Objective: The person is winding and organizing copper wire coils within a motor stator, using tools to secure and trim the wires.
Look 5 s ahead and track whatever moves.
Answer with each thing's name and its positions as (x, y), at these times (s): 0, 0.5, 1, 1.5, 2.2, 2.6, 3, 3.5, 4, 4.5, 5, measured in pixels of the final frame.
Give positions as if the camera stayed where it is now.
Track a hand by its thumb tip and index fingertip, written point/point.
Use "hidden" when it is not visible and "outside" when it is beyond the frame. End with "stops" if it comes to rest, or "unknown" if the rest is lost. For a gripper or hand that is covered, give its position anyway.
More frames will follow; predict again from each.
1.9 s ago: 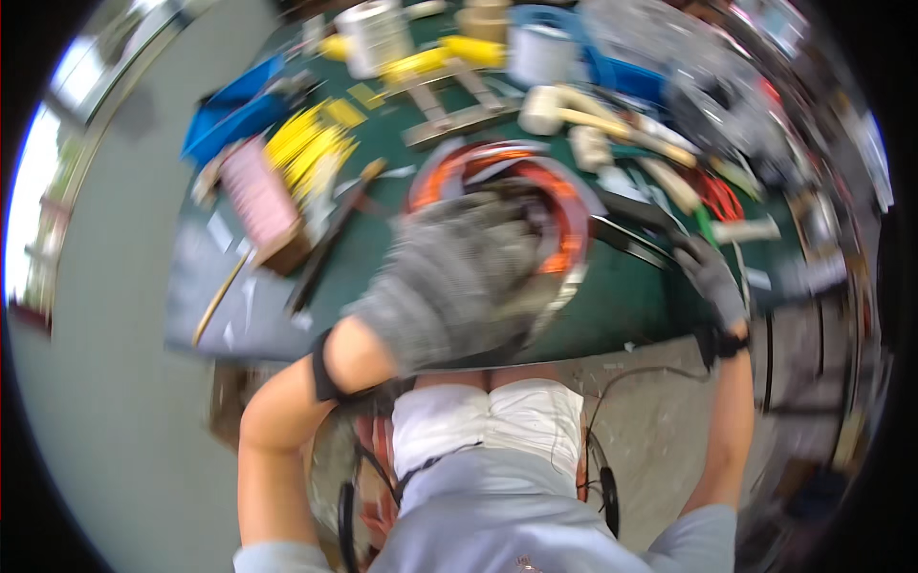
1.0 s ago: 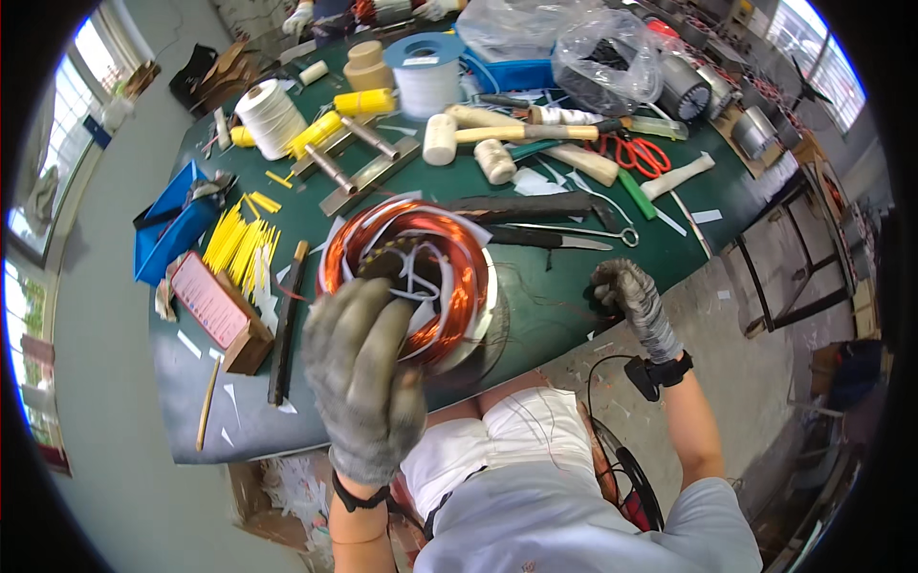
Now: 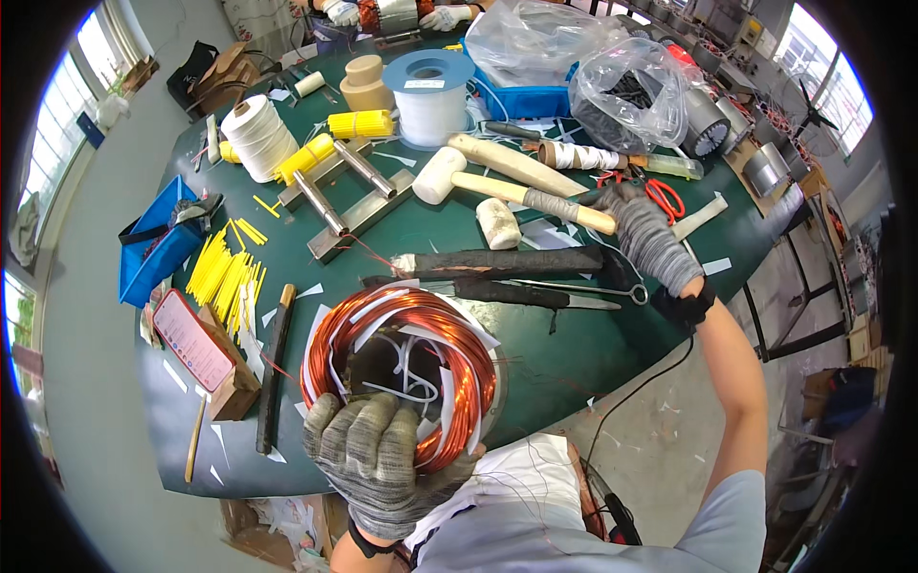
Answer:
curved pale wooden stick: (524, 168) (523, 181) (526, 183) (526, 183) (526, 183) (526, 183) (514, 180) (510, 186) stops
cardboard cone of white thread: (579, 156) (579, 156) (579, 156) (579, 156) (579, 156) (570, 157) (575, 156) (575, 156) (577, 157) (574, 175) (574, 175)
blade with black-wrapped handle: (524, 295) (524, 295) (524, 295) (512, 311) (533, 321) stops
left hand: (473, 440)/(415, 417) (469, 449)/(418, 428) (469, 452)/(417, 429) (458, 429)/(415, 426) (456, 428)/(406, 428) (465, 433)/(409, 425) (476, 437)/(424, 428) stops
right hand: (611, 221)/(603, 203) (558, 190)/(556, 183) (581, 235)/(579, 220) (558, 347)/(557, 310) (636, 199)/(637, 183) (572, 166)/(575, 153) (560, 255)/(555, 202) (570, 246)/(574, 198) (573, 191)/(562, 167) (618, 260)/(617, 234) (541, 472)/(525, 449)

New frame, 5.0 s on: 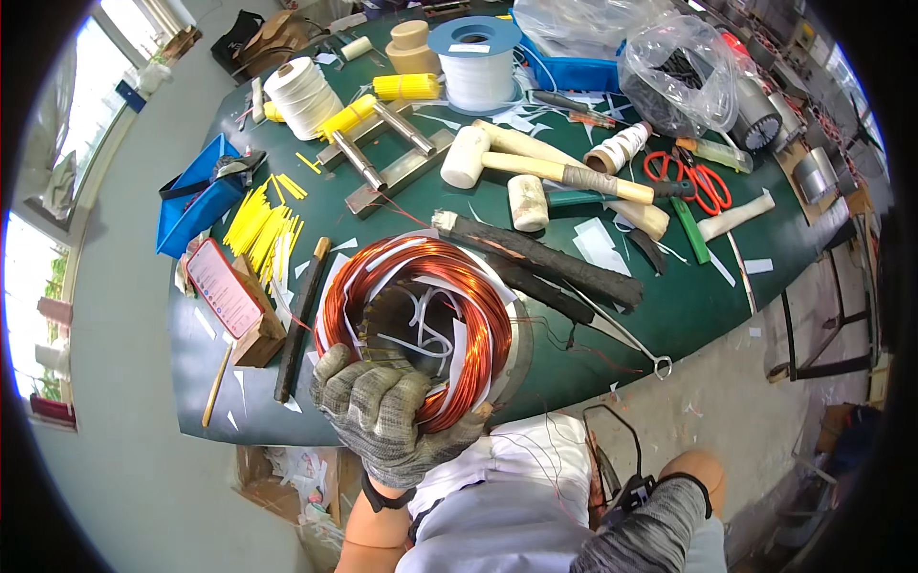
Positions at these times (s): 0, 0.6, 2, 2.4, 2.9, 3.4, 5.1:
thick black-wrapped stick: (542, 258) (542, 258) (542, 258) (542, 258) (542, 258) (542, 258) (481, 214)
left hand: (483, 400)/(424, 387) (479, 401)/(420, 390) (460, 464)/(423, 418) (407, 441)/(382, 398) (414, 427)/(383, 387) (413, 432)/(384, 389) (422, 410)/(399, 392)
right hand: (550, 453)/(538, 426) (613, 359)/(631, 334) (606, 433)/(606, 415) (602, 446)/(599, 428) (590, 465)/(584, 446) (628, 214)/(638, 182) (567, 290)/(545, 248)

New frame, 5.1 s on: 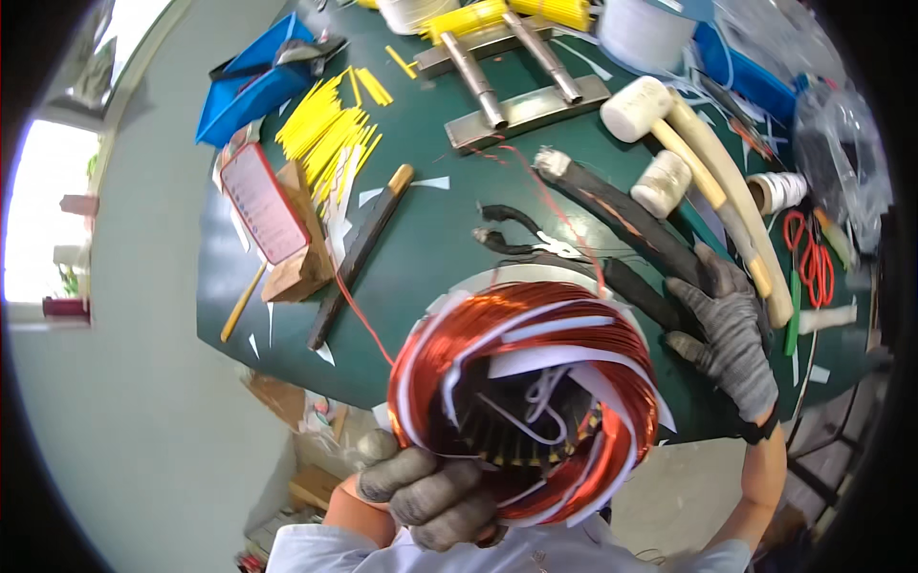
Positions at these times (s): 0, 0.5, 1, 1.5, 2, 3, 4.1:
motor stator with copper coils: (524, 398) (525, 400) (532, 436) (537, 464) (531, 415) (520, 389) (546, 387)
thick black-wrapped stick: (631, 222) (700, 371) stops
black-handled pliers: (534, 239) (589, 194) (630, 160) (850, 447) (714, 489) (727, 486) (715, 486)
left hand: (503, 498)/(479, 460) (511, 495)/(504, 463) (491, 471)/(494, 448) (423, 466)/(432, 467) (586, 405)/(641, 283) (546, 319)/(577, 264) (559, 341)/(582, 282)
right hand: (670, 332)/(670, 277) (539, 204)/(538, 196) (619, 153)/(619, 142) (868, 387)/(855, 361) (701, 422)/(726, 399) (685, 441)/(714, 419) (683, 440)/(711, 416)

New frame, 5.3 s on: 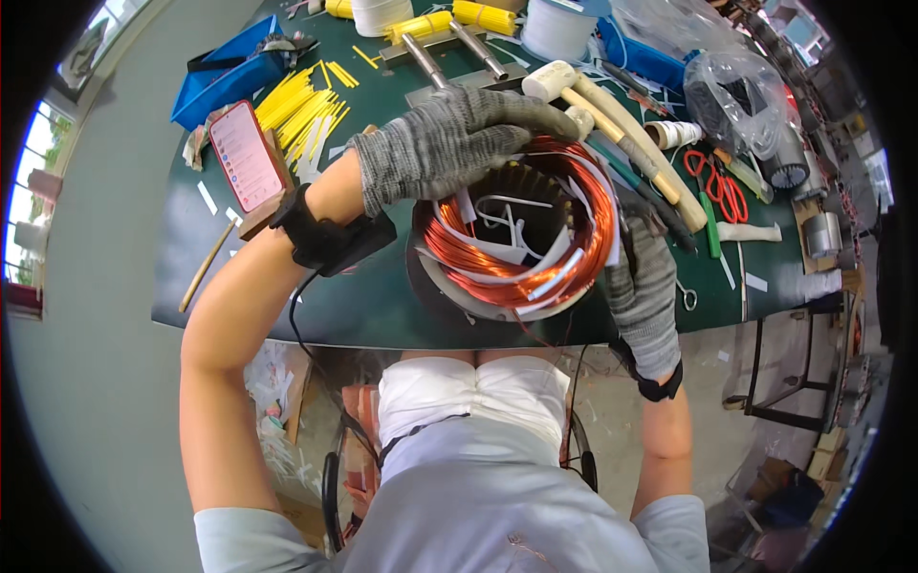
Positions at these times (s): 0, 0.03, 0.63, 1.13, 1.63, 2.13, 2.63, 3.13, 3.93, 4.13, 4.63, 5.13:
motor stator with copper coils: (516, 226) (516, 225) (505, 210) (508, 220) (497, 210) (501, 224) (500, 229) (507, 234) (479, 198) (489, 212) (527, 208) (512, 214)
black-handled pliers: (625, 236) (627, 238) (658, 237) (612, 249) (609, 233) (622, 231) (616, 231) (684, 240) (759, 254) (798, 203) (634, 162) (676, 134)
left hand: (525, 134)/(558, 128) (528, 135)/(561, 131) (518, 123)/(527, 112) (538, 135)/(564, 134) (506, 131)/(542, 119) (509, 137)/(542, 129) (512, 142)/(547, 130) (509, 148)/(556, 120) (580, 237)/(589, 190) (572, 281)/(573, 240) (589, 273)/(604, 209) (570, 285)/(599, 242)
right hand: (607, 248)/(615, 223) (608, 249)/(615, 225) (646, 270)/(658, 251) (600, 258)/(605, 235) (607, 259)/(615, 236) (615, 252)/(622, 228) (597, 267)/(609, 242) (612, 259)/(621, 220) (749, 280)/(747, 259) (786, 246)/(785, 208) (674, 163)/(683, 126) (703, 183)/(696, 140)

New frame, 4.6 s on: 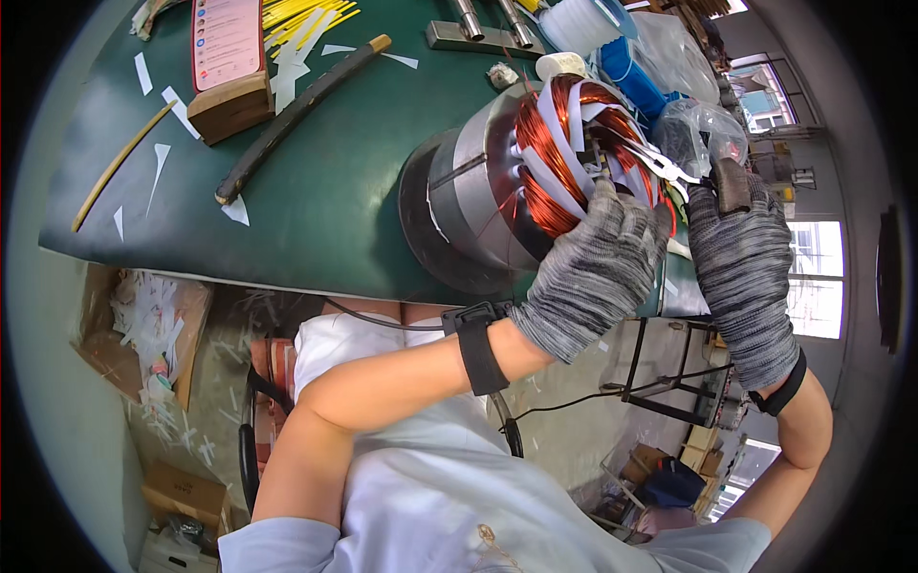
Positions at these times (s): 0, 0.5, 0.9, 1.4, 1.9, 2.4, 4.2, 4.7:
motor stator with copper coils: (545, 175) (536, 178) (547, 175) (548, 172) (554, 189) (550, 186) (559, 189) (582, 187)
black-handled pliers: (674, 175) (715, 171) (678, 162) (674, 162) (703, 181) (673, 199) (662, 178) hidden
left hand: (616, 249)/(646, 202) (623, 257)/(648, 227) (634, 249)/(656, 208) (628, 257)/(653, 222) (649, 288)/(660, 249) (608, 264)/(649, 242) (626, 264)/(644, 226) (600, 264)/(632, 247)
right hand: (709, 190)/(720, 168) (722, 211)/(727, 181) (709, 188)/(722, 162) (694, 185)/(707, 157) (717, 210)/(722, 182) (702, 229)/(711, 216) (700, 205)/(705, 175) (654, 248)/(666, 236)

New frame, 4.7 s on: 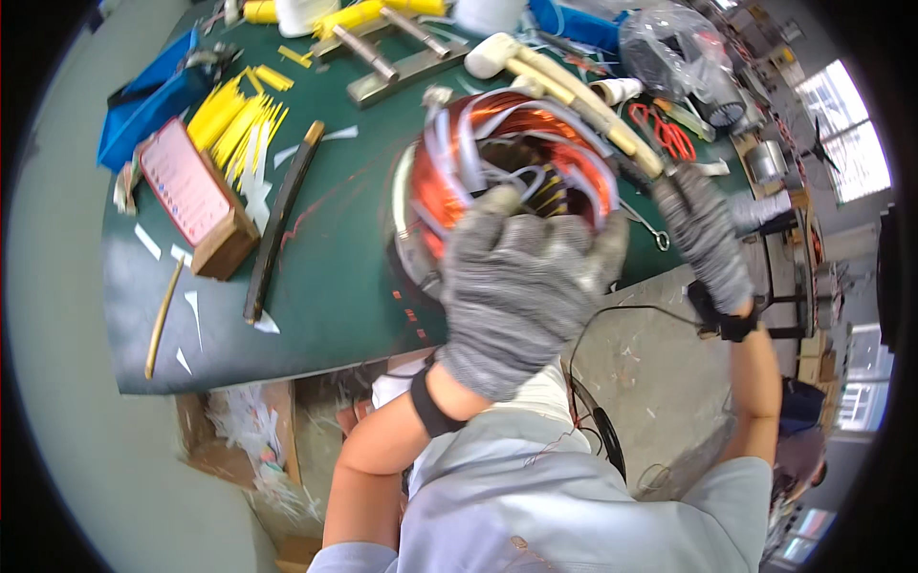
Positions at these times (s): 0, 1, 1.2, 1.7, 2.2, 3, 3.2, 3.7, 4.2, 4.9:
motor stator with copper coils: (509, 193) (518, 189) (518, 189) (530, 208) (525, 208) (528, 204) (525, 205) (536, 207) (511, 195) (502, 199)
large red-handled scissors: (645, 119) (659, 136) (697, 151) (606, 267) (615, 242) (612, 242) (630, 225) (659, 248) (635, 270) (659, 167)
left hand: (573, 256)/(599, 224) (607, 297)/(641, 248) (524, 274)/(566, 195) (537, 126)/(545, 93) (517, 136)/(539, 108) (542, 141)/(558, 113) (538, 142)/(556, 116) (566, 127)/(603, 83) (599, 254)/(599, 216) (612, 258)/(608, 222)
right hand: (651, 198)/(659, 179) (657, 131)/(657, 109) (690, 154)/(695, 121) (601, 290)/(606, 228) (613, 254)/(610, 201) (604, 264)/(611, 209) (628, 251)/(628, 190) (655, 274)/(648, 218) (629, 293)/(637, 233) (676, 204)/(640, 163)

